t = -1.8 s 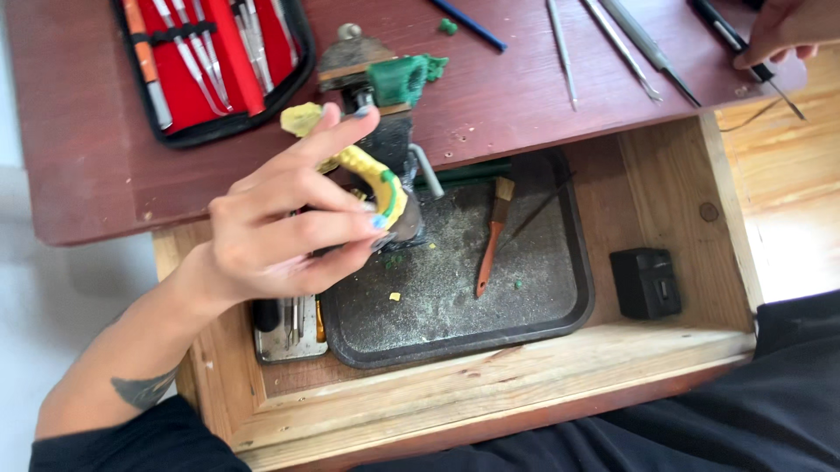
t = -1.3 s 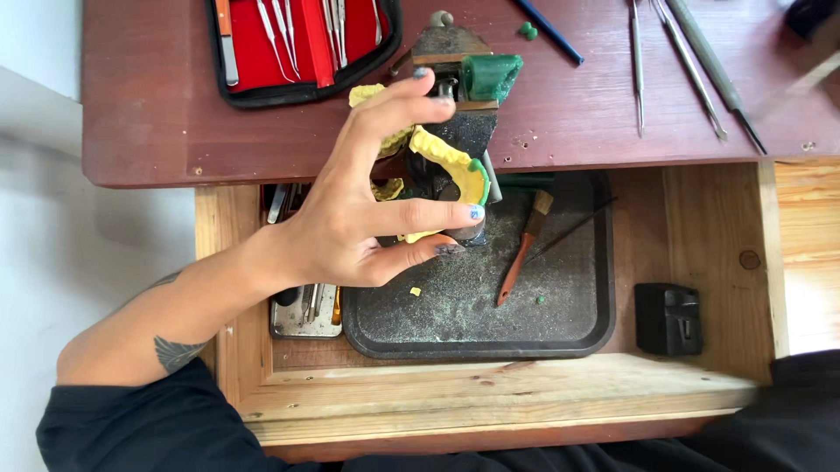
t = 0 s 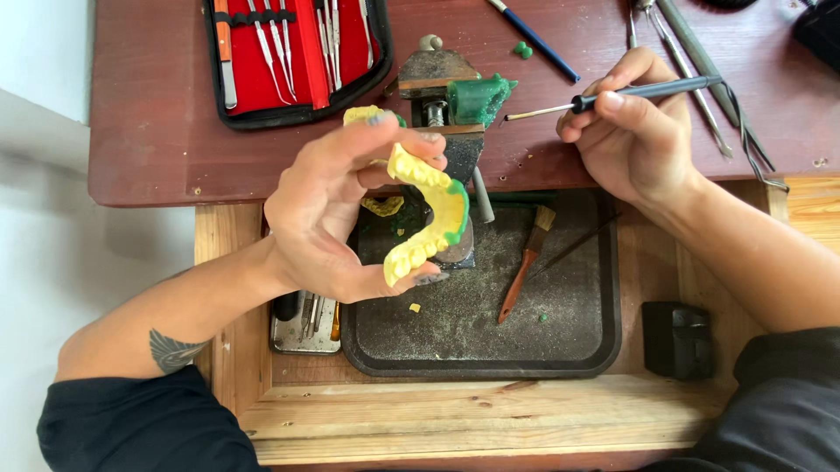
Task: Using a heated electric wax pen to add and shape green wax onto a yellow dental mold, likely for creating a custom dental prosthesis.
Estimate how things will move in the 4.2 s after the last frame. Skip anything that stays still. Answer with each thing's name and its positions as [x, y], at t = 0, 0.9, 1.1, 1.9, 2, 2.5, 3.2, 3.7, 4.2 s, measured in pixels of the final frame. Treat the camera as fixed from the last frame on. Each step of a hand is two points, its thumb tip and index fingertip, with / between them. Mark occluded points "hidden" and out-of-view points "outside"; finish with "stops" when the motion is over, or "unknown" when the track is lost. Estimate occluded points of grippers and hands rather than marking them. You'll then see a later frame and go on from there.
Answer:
yellow dental mold with green wax strip: [448, 214] [439, 93] [438, 59] outside outside outside outside outside outside
electric wax pen: [617, 96] [614, 21] outside outside outside outside outside outside outside
left hand: [429, 271]/[381, 131] [420, 161]/[411, 11] [420, 125]/outside [396, 34]/outside [395, 21]/outside outside outside outside outside
right hand: [603, 99]/[615, 92] [602, 25]/[610, 15] outside outside outside outside outside outside outside

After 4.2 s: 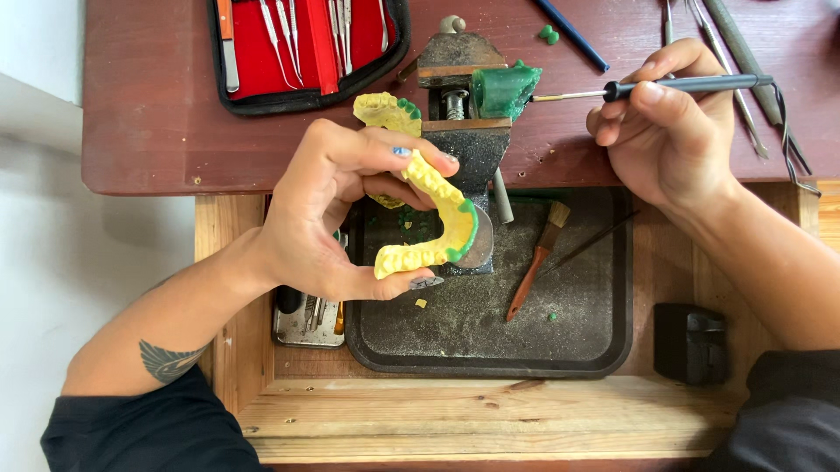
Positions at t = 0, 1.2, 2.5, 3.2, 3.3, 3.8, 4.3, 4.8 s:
yellow dental mold with green wax strip: [458, 228] [374, 47] outside outside outside outside outside outside
electric wax pen: [652, 89] [533, 30] outside outside outside outside outside outside
left hand: [426, 283]/[392, 162] [345, 100]/outside outside outside outside outside outside outside
right hand: [636, 92]/[651, 80] [521, 43]/[526, 26] outside outside outside outside outside outside

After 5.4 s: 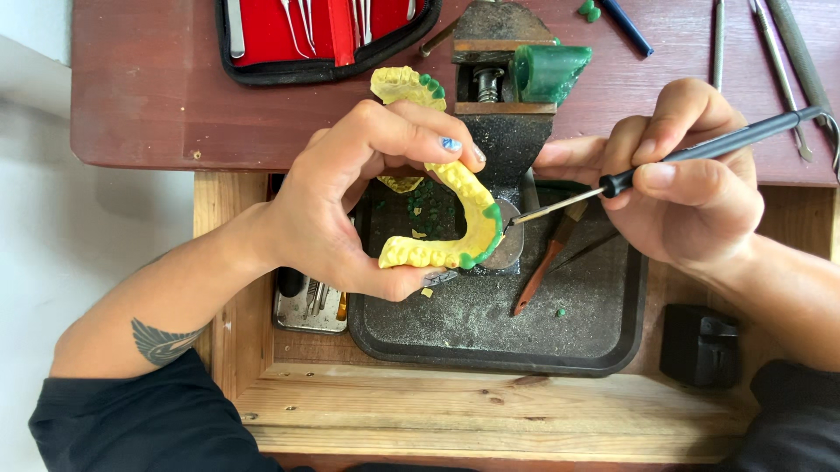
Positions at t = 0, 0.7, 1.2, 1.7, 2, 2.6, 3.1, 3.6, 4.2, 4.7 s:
yellow dental mold with green wax strip: [482, 231] [451, 198] [458, 193] [443, 180] [423, 153] [398, 91] [398, 79] [401, 72] [428, 89] [429, 89]
electric wax pen: [660, 167] [644, 136] [711, 101] [701, 93] [692, 76] [700, 54] [698, 50] [703, 39] stops
left hand: [439, 271]/[440, 157] [411, 233]/[410, 117] [418, 210]/[431, 115] [409, 193]/[418, 104] [387, 184]/[400, 85] [379, 135]/[338, 10] [387, 126]/[370, 3] [394, 129]/outside [397, 158]/outside [398, 155]/outside
right hand: [651, 177]/[653, 161] [635, 146]/[636, 129] [696, 102]/[702, 93] [686, 97]/[692, 87] [679, 82]/[686, 72] [691, 56]/[699, 47] [685, 51]/[697, 43] [692, 36]/[700, 35] stops

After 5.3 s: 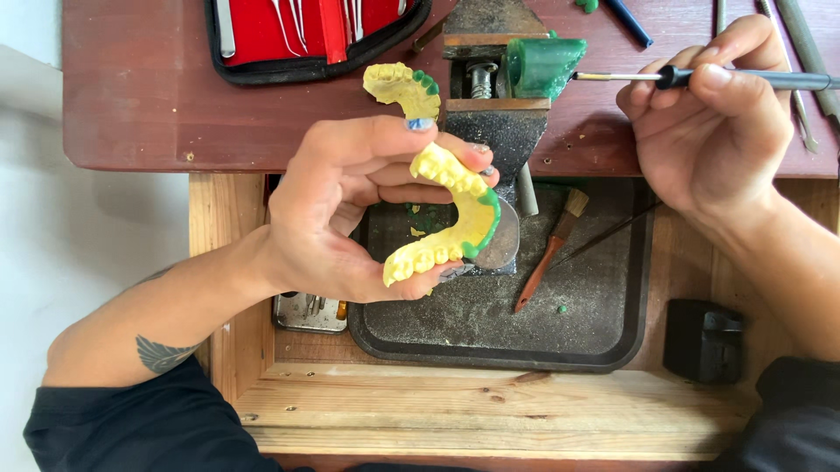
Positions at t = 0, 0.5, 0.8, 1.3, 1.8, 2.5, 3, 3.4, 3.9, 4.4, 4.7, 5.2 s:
yellow dental mold with green wax strip: [475, 222] [476, 223] [475, 222] [475, 221] [470, 240] [436, 208] [466, 233] [427, 239] [421, 258] [442, 246] [454, 238] [453, 233]
electric wax pen: [714, 79] [713, 79] [717, 92] [674, 171] [668, 169] [696, 182] [675, 187] [767, 175] [678, 181] [647, 180] [644, 177] [642, 168]
left hand: [447, 274]/[415, 142] [450, 279]/[409, 142] [449, 279]/[414, 138] [450, 284]/[414, 133] [429, 280]/[442, 153] [420, 264]/[433, 128] [421, 272]/[443, 148] [383, 245]/[434, 212] [444, 311]/[422, 230] [451, 282]/[472, 188] [460, 285]/[453, 201] [462, 290]/[446, 198]
right hand: [697, 74]/[710, 72] [698, 72]/[711, 70] [704, 93]/[710, 87] [668, 181]/[668, 161] [664, 180]/[663, 159] [699, 194]/[698, 168] [683, 193]/[680, 166] [792, 168]/[796, 147] [663, 200]/[671, 173] [634, 195]/[636, 173] [642, 191]/[644, 166] [624, 182]/[638, 161]

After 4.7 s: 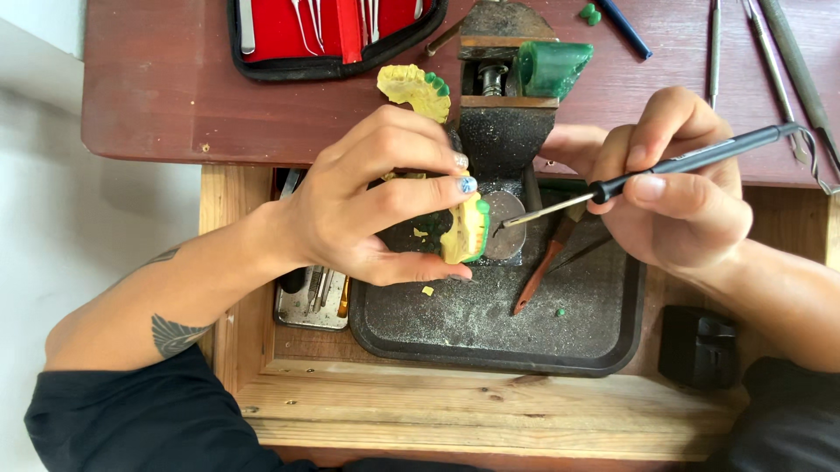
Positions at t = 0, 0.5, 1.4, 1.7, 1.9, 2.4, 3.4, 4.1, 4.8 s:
electric wax pen: [646, 176] [643, 168] [639, 173] [638, 176] [638, 175] [639, 173] [638, 175] [638, 173] [712, 100]
right hand: [644, 188]/[646, 165] [627, 181]/[640, 161] [622, 186]/[637, 164] [624, 190]/[636, 164] [624, 188]/[635, 165] [625, 188]/[636, 162] [624, 188]/[635, 163] [621, 188]/[635, 162] [712, 107]/[709, 96]

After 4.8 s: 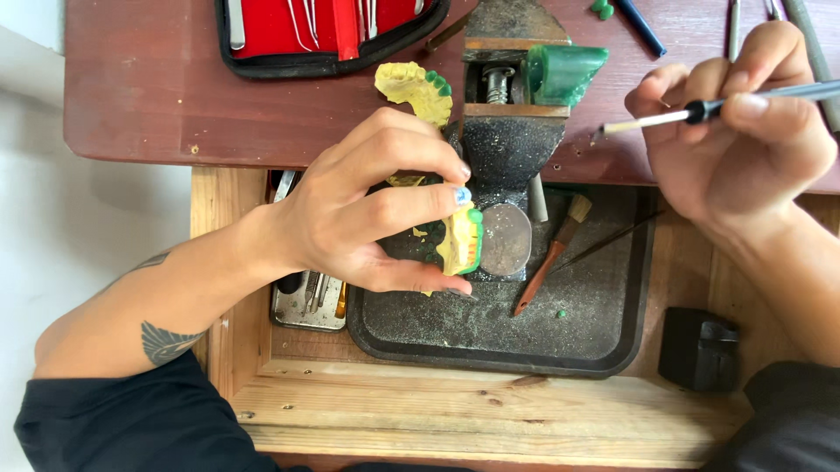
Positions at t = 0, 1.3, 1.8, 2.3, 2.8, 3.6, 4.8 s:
yellow dental mold with green wax strip: [461, 240] [461, 246] [461, 244] [456, 243] [455, 247] [460, 252] [430, 256]
electric wax pen: [732, 105] [730, 85] [727, 84] [733, 91] [675, 193] [636, 193] [812, 109]
left hand: [471, 290]/[457, 204] [468, 293]/[463, 211] [468, 294]/[462, 209] [447, 283]/[462, 215] [444, 284]/[460, 214] [453, 286]/[465, 224] [480, 284]/[435, 220]
right hand: [732, 112]/[729, 100] [718, 82]/[729, 76] [718, 80]/[729, 77] [727, 95]/[736, 87] [667, 209]/[671, 181] [625, 209]/[635, 181] [833, 119]/outside

